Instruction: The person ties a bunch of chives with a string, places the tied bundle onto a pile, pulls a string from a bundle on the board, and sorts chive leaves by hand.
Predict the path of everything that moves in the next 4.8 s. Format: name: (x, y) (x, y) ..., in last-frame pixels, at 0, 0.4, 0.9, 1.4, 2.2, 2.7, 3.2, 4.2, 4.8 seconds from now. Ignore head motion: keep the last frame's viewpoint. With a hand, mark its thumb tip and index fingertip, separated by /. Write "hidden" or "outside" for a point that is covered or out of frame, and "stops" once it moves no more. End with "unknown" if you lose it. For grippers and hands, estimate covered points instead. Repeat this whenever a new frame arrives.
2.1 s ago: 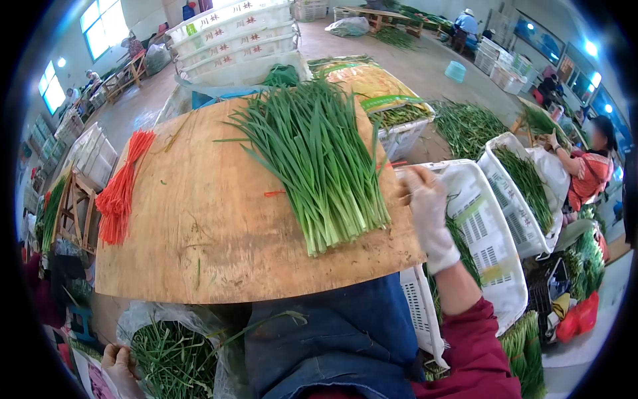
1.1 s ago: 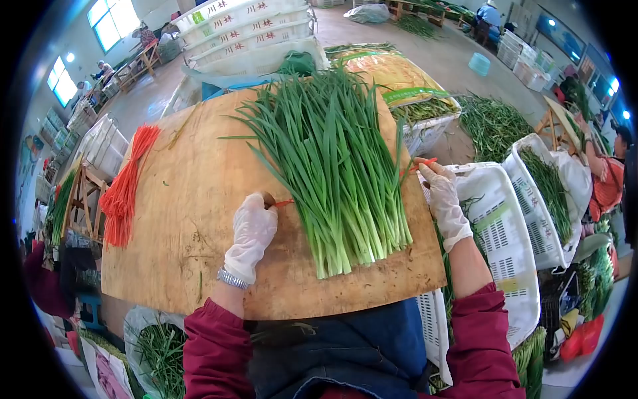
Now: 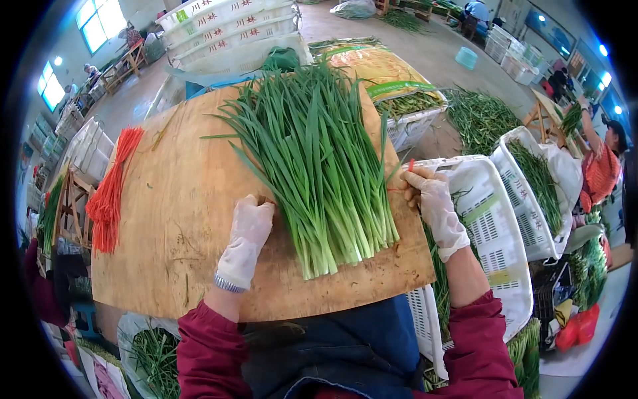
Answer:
bunch of green chives: (315, 170) (315, 170) (295, 174) (275, 193) (249, 184) (243, 190) (242, 189) (241, 192) (247, 184)
red string: (397, 172) (389, 173) (327, 172) (245, 236) (211, 230) (214, 236) (213, 238) (210, 236) (218, 241)
left hand: (267, 203)/(268, 204) (260, 196)/(262, 200) (255, 190)/(258, 190) (241, 232)/(241, 231) (220, 237)/(223, 233) (211, 235)/(214, 230) (214, 234)/(217, 230) (212, 237)/(218, 233) (205, 234)/(209, 229)
right hand: (407, 173)/(405, 180) (392, 159)/(391, 162) (324, 182)/(327, 176) (244, 243)/(238, 240) (209, 234)/(217, 231) (219, 234)/(225, 231) (220, 233)/(226, 231) (218, 236)/(225, 232) (214, 239)/(213, 206)

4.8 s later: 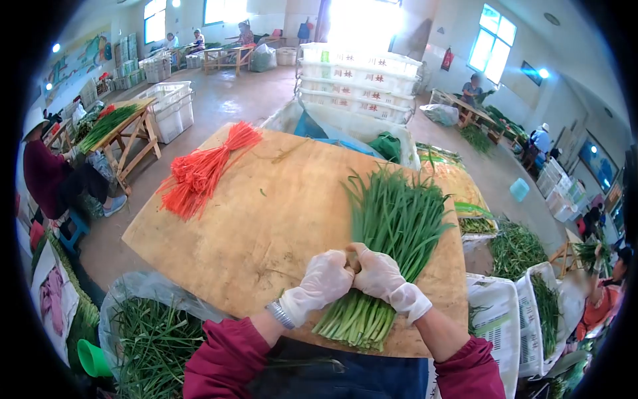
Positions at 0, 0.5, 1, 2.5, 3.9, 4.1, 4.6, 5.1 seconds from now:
bunch of green chives: (387, 244) (387, 255) (378, 251) (485, 205) (389, 259) (400, 264) (411, 271) (407, 270)
red string: (365, 276) (383, 283) (366, 271) hidden (429, 294) stops
left hand: (346, 266)/(345, 264) (366, 265)/(369, 272) (335, 250)/(336, 258) (423, 248)/(419, 243) (404, 302)/(407, 306) stops
right hand: (349, 273)/(353, 248) (419, 248)/(418, 242) (408, 226)/(407, 240) (500, 219)/(501, 201) (441, 205)/(436, 204) (499, 275)/(496, 269) (472, 329)/(473, 323) (468, 325)/(471, 321)

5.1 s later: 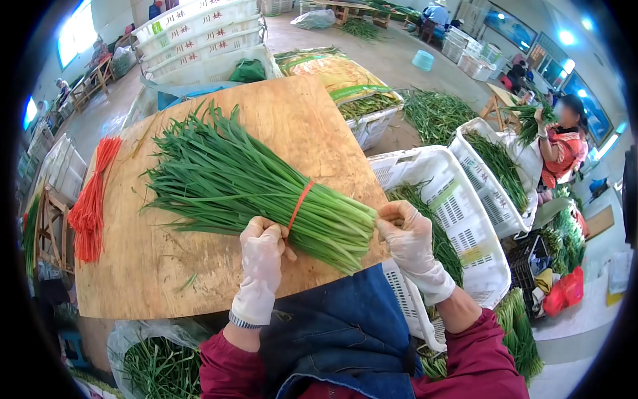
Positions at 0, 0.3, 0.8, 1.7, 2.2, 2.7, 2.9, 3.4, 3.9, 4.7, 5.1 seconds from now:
bunch of green chives: (254, 192) (254, 192) (253, 192) (256, 193) (258, 194) (256, 197) (253, 198) (239, 198) (221, 215) (216, 202) (220, 202)
red string: (299, 203) (299, 203) (297, 203) (298, 205) (298, 203) (301, 208) (297, 209) (289, 229) (281, 233) (271, 222) (285, 204)
left hand: (277, 227)/(282, 232) (277, 227)/(282, 231) (276, 229)/(281, 233) (276, 230)/(281, 235) (276, 230)/(282, 233) (276, 229)/(282, 235) (275, 231)/(280, 236) (273, 235)/(279, 239) (259, 251)/(262, 259) (269, 239)/(272, 248) (276, 225)/(280, 232)
right hand: (377, 221)/(379, 215) (372, 230)/(373, 222) (391, 209)/(387, 199) (362, 211)/(369, 213) (354, 221)/(356, 196) (361, 223)/(358, 198) (340, 252)/(332, 208) (294, 249)/(294, 186) (272, 250)/(296, 195) (285, 219)/(275, 179) (292, 216)/(288, 168)

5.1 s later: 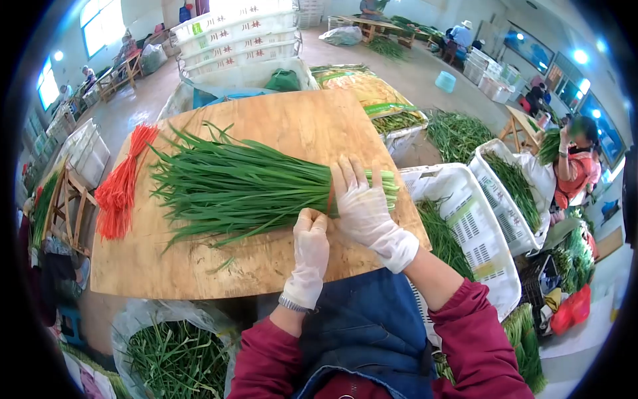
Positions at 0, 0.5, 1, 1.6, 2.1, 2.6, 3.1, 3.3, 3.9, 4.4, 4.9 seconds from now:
bunch of green chives: (271, 190) (275, 199) (270, 204) (260, 209) (249, 213) (249, 195) (242, 203) (253, 208) (265, 213) (263, 211) (278, 214)
red string: (330, 198) (328, 224) (329, 210) (322, 217) (329, 212) (338, 207) (335, 217) (333, 221) (330, 232) (325, 228) (320, 223)
left hand: (320, 215)/(323, 222) (328, 232)/(329, 238) (320, 239)/(319, 245) (317, 256)/(313, 253) (332, 239)/(338, 246) (329, 228)/(337, 233) (336, 221)/(338, 220) (338, 223)/(343, 229) (327, 263)/(332, 269) (331, 232)/(333, 243) (333, 245)/(333, 185)
right hand: (336, 208)/(339, 164) (336, 207)/(337, 179) (314, 225)/(340, 172) (325, 230)/(326, 175) (326, 216)/(325, 184) (337, 212)/(338, 164) (336, 211)/(338, 190) (334, 217)/(333, 188) (331, 218)/(332, 181) (333, 220)/(336, 190) (442, 239)/(457, 214)

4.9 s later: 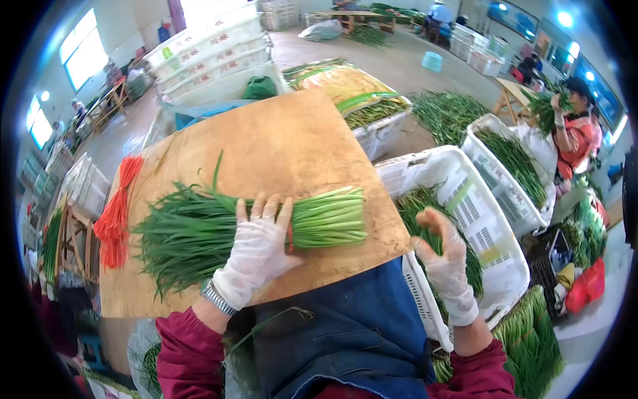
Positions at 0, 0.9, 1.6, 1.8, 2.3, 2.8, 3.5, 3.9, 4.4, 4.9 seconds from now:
bunch of green chives: (244, 231) (442, 179) (571, 323) hidden outside outside outside (490, 398) hidden hidden
red string: (290, 234) (453, 170) hidden hidden outside (454, 390) (452, 391) hidden hidden hidden
left hand: (297, 258)/(286, 199) (523, 223)/(498, 176) (440, 320)/(442, 302) (438, 318)/(441, 304) (434, 316)/(439, 310) (432, 316)/(438, 310) (430, 314)/(437, 307) (373, 313)/(383, 299) (146, 282)/(147, 279) (125, 234)/(125, 236)
right hand: (413, 242)/(429, 212) (514, 264)/(451, 199) (593, 325)/(590, 312) unknown

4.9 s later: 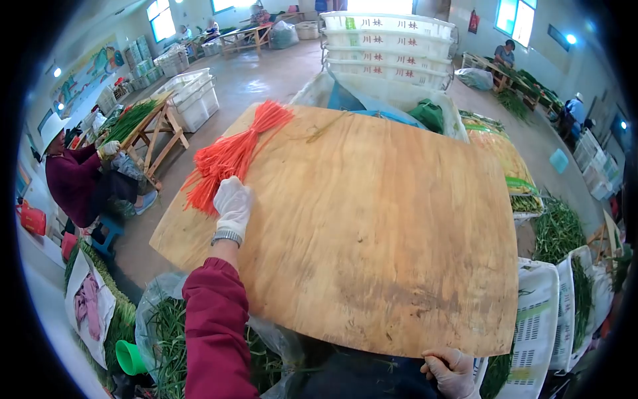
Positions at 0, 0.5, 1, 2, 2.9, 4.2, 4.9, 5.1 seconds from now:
bundle of red strings: (231, 155) (227, 171) (228, 178) (227, 179) (243, 164) stops
red string: hidden hidden (258, 190) (509, 232) (472, 276) (481, 258) stops
left hand: (240, 186)/(238, 188) (242, 205)/(243, 207) (260, 220)/(258, 223) (275, 177)/(267, 158) (383, 307)/(388, 290) (484, 378)/(491, 375) (484, 370)/(489, 366) (483, 370)/(488, 367)
right hand: (429, 360)/(425, 354) (404, 334)/(401, 336) (260, 199)/(267, 211) (510, 266)/(507, 269) (478, 282)/(470, 276) (505, 390)/(503, 390) (465, 395)/(474, 395) outside/(477, 393)

